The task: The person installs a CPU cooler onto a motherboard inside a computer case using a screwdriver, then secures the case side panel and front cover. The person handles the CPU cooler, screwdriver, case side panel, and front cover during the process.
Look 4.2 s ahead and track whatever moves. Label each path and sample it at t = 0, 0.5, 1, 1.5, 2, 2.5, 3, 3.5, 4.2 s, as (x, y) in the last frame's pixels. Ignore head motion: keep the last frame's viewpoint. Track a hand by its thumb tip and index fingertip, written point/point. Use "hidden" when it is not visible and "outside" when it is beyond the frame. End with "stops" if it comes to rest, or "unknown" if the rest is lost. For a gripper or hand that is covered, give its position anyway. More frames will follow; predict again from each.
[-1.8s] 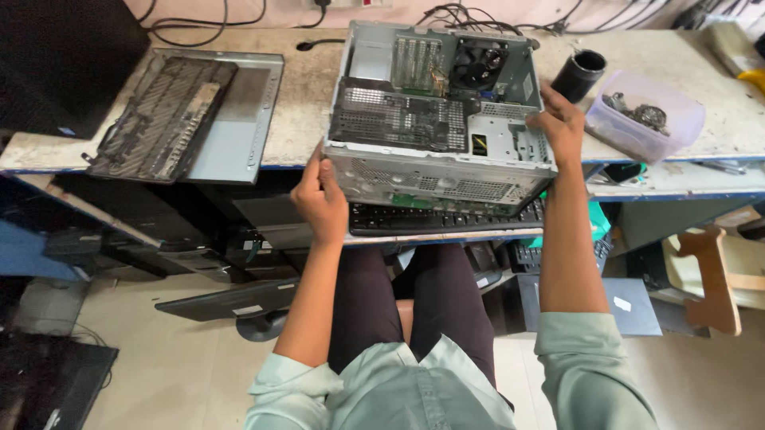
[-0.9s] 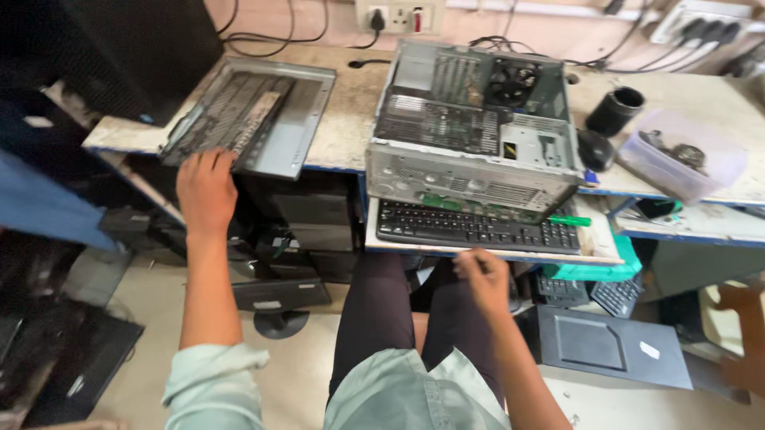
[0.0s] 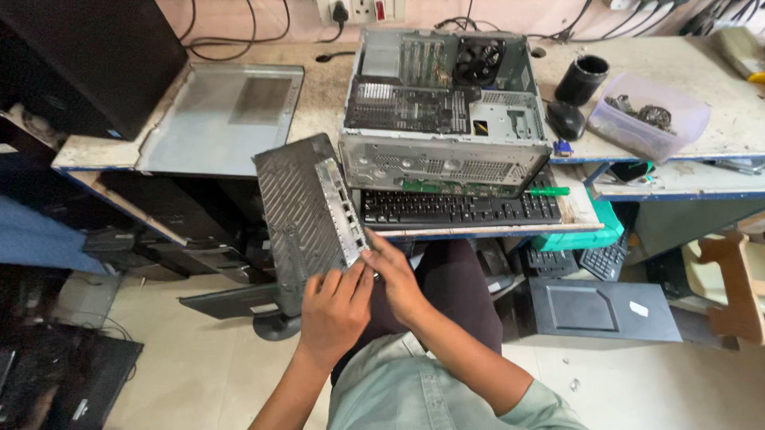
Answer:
black plastic front cover: (311, 217) (376, 254) (425, 244) (434, 229) (438, 224) (440, 224) (437, 220) (439, 218) (443, 214)
left hand: (370, 286)/(370, 266) (242, 235)/(252, 197) (320, 253)/(349, 204) (325, 250)/(347, 199) (329, 246)/(345, 190) (330, 246)/(344, 187) (331, 236)/(338, 186) (329, 235)/(337, 187) (332, 225)/(340, 186)
right hand: (368, 255)/(361, 229) (471, 242)/(436, 232) (503, 230)/(472, 225) (533, 216)/(499, 203) (538, 210)/(509, 201) (535, 205)/(509, 200) (566, 244)/(523, 201) (550, 258)/(529, 201) (551, 242)/(537, 197)

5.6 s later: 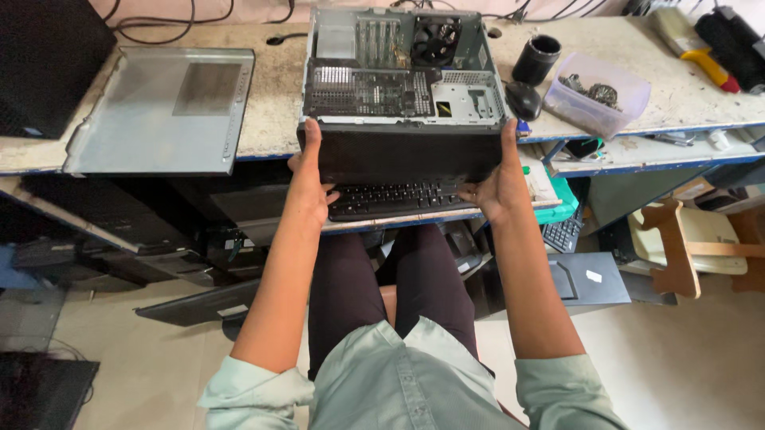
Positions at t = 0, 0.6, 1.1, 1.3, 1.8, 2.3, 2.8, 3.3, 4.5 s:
left hand: (308, 126)/(308, 146) (326, 131)/(295, 103) (327, 131)/(327, 109) (326, 133)/(328, 112) (392, 132)/(376, 113) (348, 161)/(286, 136) (327, 175)/(313, 170) (314, 181)/(307, 176) (325, 186)/(316, 171)
right hand: (516, 125)/(484, 131) (498, 122)/(526, 97) (489, 127)/(480, 109) (488, 132)/(483, 112) (423, 138)/(444, 115) (468, 154)/(538, 116) (485, 172)/(511, 152) (465, 187)/(497, 163) (474, 178)/(490, 171)

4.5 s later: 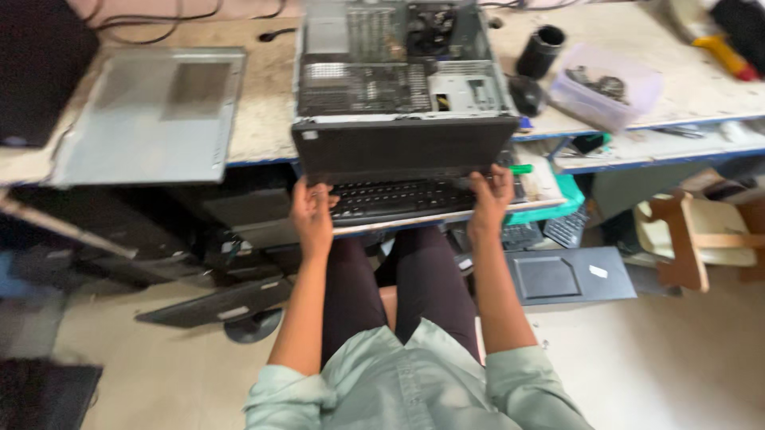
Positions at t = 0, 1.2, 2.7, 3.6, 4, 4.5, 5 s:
open desktop computer case: (400, 84) (400, 84) (375, 122) (384, 190) stops
black plastic front cover: (404, 148) (404, 148) (284, 152) (257, 61) stops
metal case side panel: (153, 115) (153, 115) (153, 115) (44, 45) (228, 52) (383, 56) (378, 73)
left hand: (321, 188)/(311, 172) (251, 192)/(250, 182) (270, 129)/(259, 107) (12, 123)/outside (108, 177)/(71, 156) (306, 118)/(303, 130) (295, 102)/(287, 123)
right hand: (473, 176)/(490, 169) (465, 181)/(483, 168) (345, 242)/(359, 219) (354, 192)/(352, 170) (400, 122)/(433, 73) (484, 70)/(499, 55) (445, 79)/(481, 86)

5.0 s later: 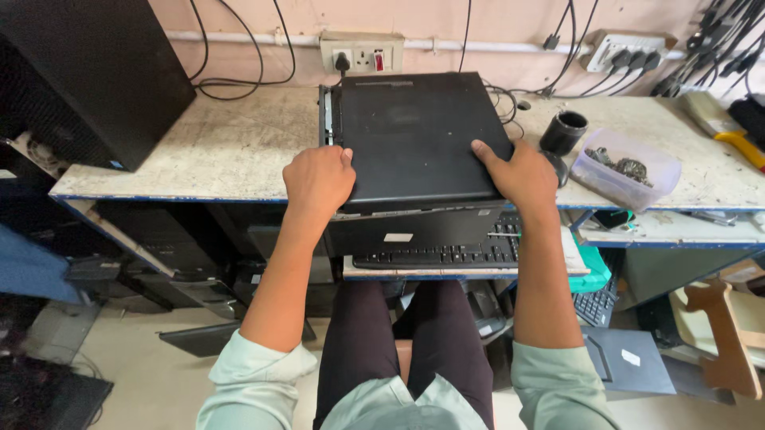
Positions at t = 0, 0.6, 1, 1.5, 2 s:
left hand: (348, 155)/(338, 171) (350, 151)/(327, 159) (353, 144)/(319, 113) (349, 143)/(331, 116) (343, 149)/(339, 121)
right hand: (476, 148)/(508, 157) (462, 156)/(492, 158) (480, 151)/(502, 125) (511, 130)/(493, 130) (515, 119)/(500, 115)

